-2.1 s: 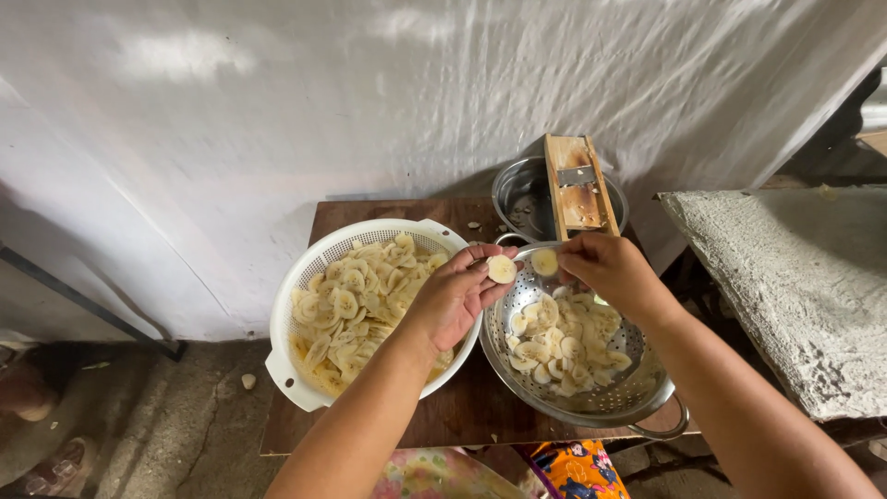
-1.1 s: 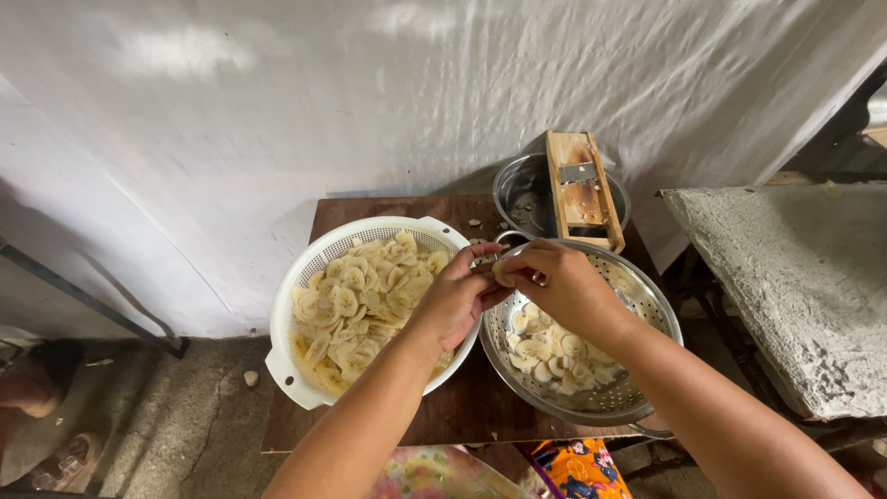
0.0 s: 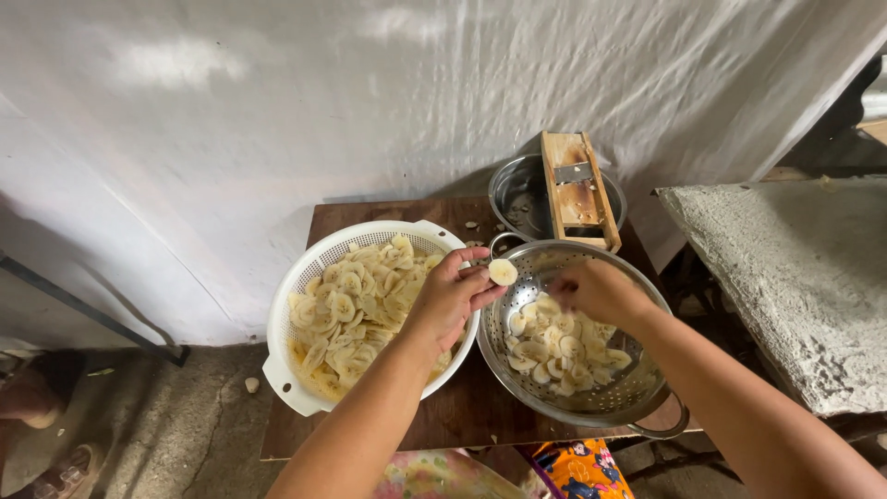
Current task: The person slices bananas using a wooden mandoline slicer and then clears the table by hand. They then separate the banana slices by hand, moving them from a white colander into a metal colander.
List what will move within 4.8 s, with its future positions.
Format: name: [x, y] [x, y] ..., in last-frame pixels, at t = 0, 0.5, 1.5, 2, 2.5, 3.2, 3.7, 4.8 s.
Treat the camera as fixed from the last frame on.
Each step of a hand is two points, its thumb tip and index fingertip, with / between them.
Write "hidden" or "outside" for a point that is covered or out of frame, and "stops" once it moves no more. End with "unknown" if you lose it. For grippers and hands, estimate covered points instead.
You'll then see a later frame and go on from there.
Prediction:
small stack of banana slices: [503, 272] [506, 279] [511, 294] hidden hidden hidden hidden hidden
clump of banana slices: hidden hidden hidden hidden [432, 287] [434, 295] hidden [416, 259]
left hand: [485, 271]/[487, 255] [491, 274]/[487, 257] [500, 291]/[502, 264] [529, 292]/[545, 273] [431, 310]/[436, 248] [410, 321]/[427, 297] [427, 304]/[447, 294] [414, 260]/[418, 248]
right hand: [560, 294]/[553, 291] [505, 291]/[504, 276] [582, 286]/[573, 283] [586, 285]/[586, 282] [572, 312]/[562, 296] [578, 347]/[557, 325] [573, 357]/[553, 333] [526, 328]/[509, 301]

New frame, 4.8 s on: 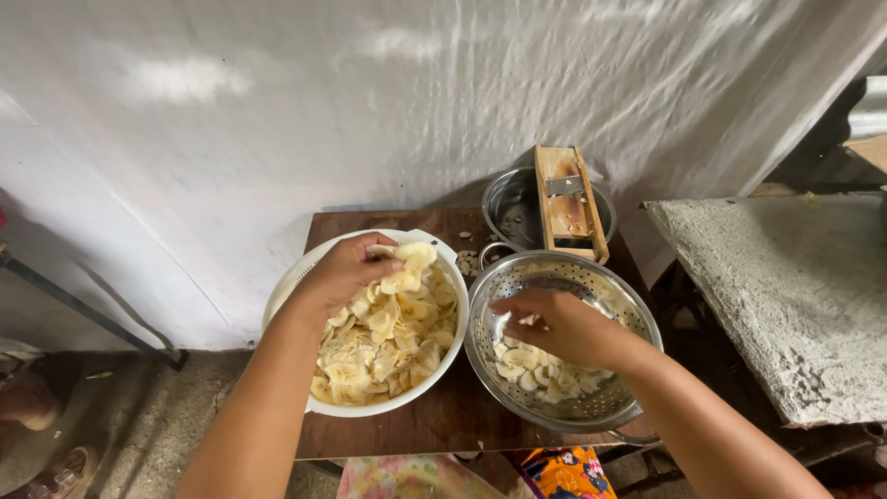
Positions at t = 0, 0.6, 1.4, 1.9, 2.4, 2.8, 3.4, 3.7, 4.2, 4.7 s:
clump of banana slices: [406, 265] [435, 258] [493, 283] [489, 266] [498, 269] [505, 281] [497, 274] [494, 275] [486, 268] [480, 280]
left hand: [404, 266]/[408, 255] [423, 258]/[428, 250] [485, 289]/[486, 269] [484, 273]/[483, 259] [492, 274]/[492, 256] [495, 272]/[500, 262] [482, 262]/[489, 257] [476, 264]/[487, 257] [477, 261]/[489, 256] [486, 270]/[494, 261]
right hand: [508, 333]/[493, 307] [460, 268]/[457, 248] [521, 311]/[524, 290] [551, 313]/[549, 295] [589, 346]/[576, 339] [534, 274]/[529, 242] [552, 359]/[546, 361] [574, 356]/[576, 357] [493, 305]/[482, 289] [484, 308]/[478, 280]

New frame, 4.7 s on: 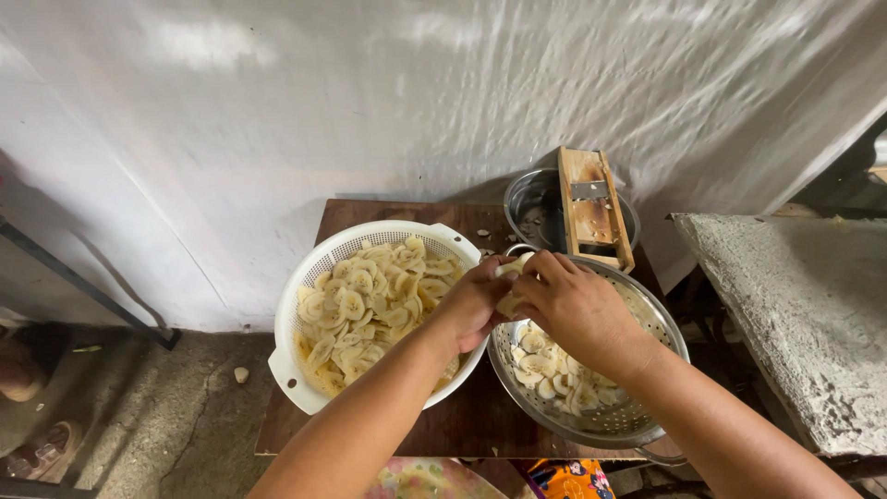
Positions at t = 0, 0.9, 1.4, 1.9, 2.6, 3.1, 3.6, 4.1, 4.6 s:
clump of banana slices: [511, 283] [530, 279] [526, 281] [532, 278] [535, 284] [534, 289] [535, 298] [532, 289] [525, 277]
left hand: [516, 273]/[523, 263] [532, 297]/[529, 266] [518, 292]/[519, 265] [531, 297]/[528, 266] [519, 269]/[525, 266] [516, 279]/[529, 267] [520, 278]/[532, 272] [512, 272]/[525, 264] [505, 263]/[519, 255]
right hand: [519, 314]/[515, 284] [552, 311]/[562, 299] [588, 382]/[581, 380] [546, 311]/[548, 289] [572, 320]/[571, 304] [555, 284]/[550, 255] [557, 288]/[550, 273] [564, 285]/[558, 264] [548, 300]/[553, 292]

